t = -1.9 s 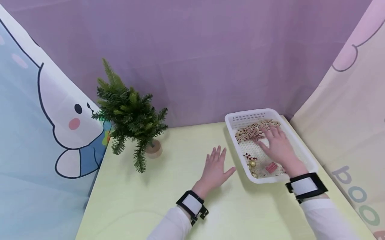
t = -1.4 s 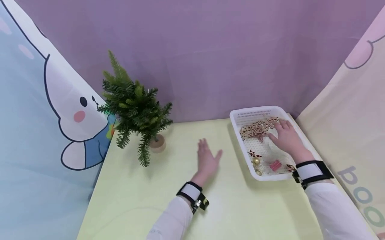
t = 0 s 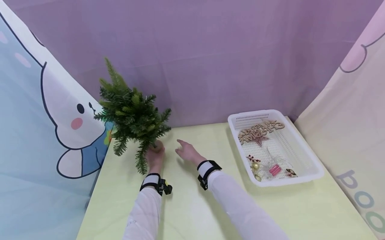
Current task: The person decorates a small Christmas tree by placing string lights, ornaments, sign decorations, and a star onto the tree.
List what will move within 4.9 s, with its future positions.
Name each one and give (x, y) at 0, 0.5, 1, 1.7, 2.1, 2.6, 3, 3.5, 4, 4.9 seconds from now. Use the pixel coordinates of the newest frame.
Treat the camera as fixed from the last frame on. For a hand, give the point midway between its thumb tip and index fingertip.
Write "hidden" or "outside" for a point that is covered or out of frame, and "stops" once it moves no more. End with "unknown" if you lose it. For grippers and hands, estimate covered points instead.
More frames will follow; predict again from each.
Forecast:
small artificial Christmas tree: (134, 117) (144, 118) (162, 121) (181, 123) (195, 124) (199, 123) stops
string lights with pink battery pack: (274, 167) (274, 167) (274, 167) (274, 167) (274, 167) (274, 167) (274, 167) (274, 167) (273, 165) (268, 159)
left hand: (158, 147) (166, 150) (180, 153) (196, 157) (208, 159) (203, 159) stops
right hand: (175, 144) (176, 150) (182, 152) (197, 159) (207, 161) (210, 164) (210, 165) (239, 150) (270, 163) (273, 160)

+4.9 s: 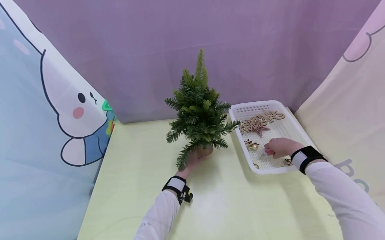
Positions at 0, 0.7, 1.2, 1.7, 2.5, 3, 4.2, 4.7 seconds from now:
string lights with pink battery pack: (268, 151) (277, 125) (248, 145) (223, 162) (214, 164) (225, 161) (222, 163) (223, 165)
left hand: (203, 150) (206, 155) (225, 157) (220, 164) (201, 166) (193, 168) unknown
right hand: (273, 154) (278, 128) (246, 149) (218, 164) (222, 164) (235, 158) (229, 162) (224, 162)

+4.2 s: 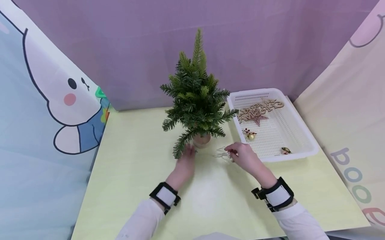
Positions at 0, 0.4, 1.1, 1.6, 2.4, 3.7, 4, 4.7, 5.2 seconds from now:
string lights with pink battery pack: (220, 153) (221, 155) (217, 155) (214, 153) (238, 136) (256, 125) (251, 121) (243, 107) hidden
right hand: (227, 152) (221, 152) (229, 137) (209, 154) (252, 118) (284, 66) (273, 61) (258, 55) unknown

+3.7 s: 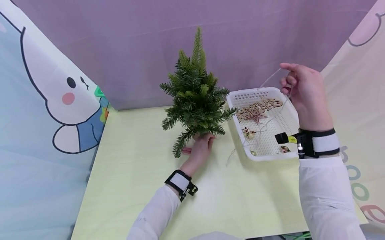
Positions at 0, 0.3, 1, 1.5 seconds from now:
string lights with pink battery pack: (256, 123) (250, 120) (242, 106) hidden
right hand: (283, 64) (272, 60) (257, 54) unknown

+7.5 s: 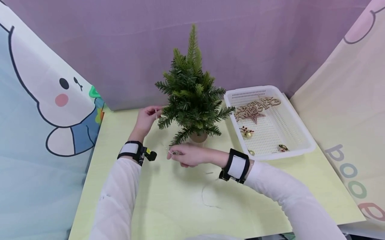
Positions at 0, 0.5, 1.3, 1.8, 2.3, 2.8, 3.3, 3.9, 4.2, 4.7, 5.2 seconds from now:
string lights with pink battery pack: (174, 153) (202, 142) (210, 135) (215, 126) (222, 121) (223, 127) (222, 124) (222, 140) (221, 143) (223, 141) (219, 140)
left hand: (161, 110) (161, 120) (203, 134) (206, 132) (212, 131) (217, 127) (215, 127) (213, 131) (214, 130) (214, 130) (215, 134)
right hand: (168, 159) (194, 145) (209, 137) (229, 125) (235, 109) (224, 122) (229, 117) (235, 137) (222, 143) (225, 132) (222, 132)

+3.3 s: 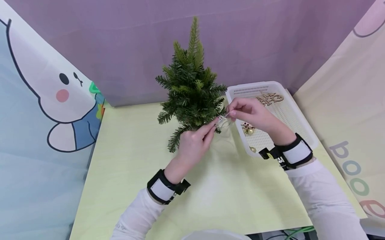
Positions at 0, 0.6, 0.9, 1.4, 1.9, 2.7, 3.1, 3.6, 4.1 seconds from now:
string lights with pink battery pack: (222, 122) (221, 139) (220, 141) (222, 140) (218, 138) (222, 141) (221, 139) (223, 139) (230, 136)
left hand: (215, 125) (212, 129) (213, 128) (214, 128) (215, 132) (217, 138) (216, 137) (216, 135) (211, 131)
right hand: (229, 115) (235, 136) (221, 142) (225, 131) (221, 130) (221, 132) (224, 127) (233, 114) (250, 110)

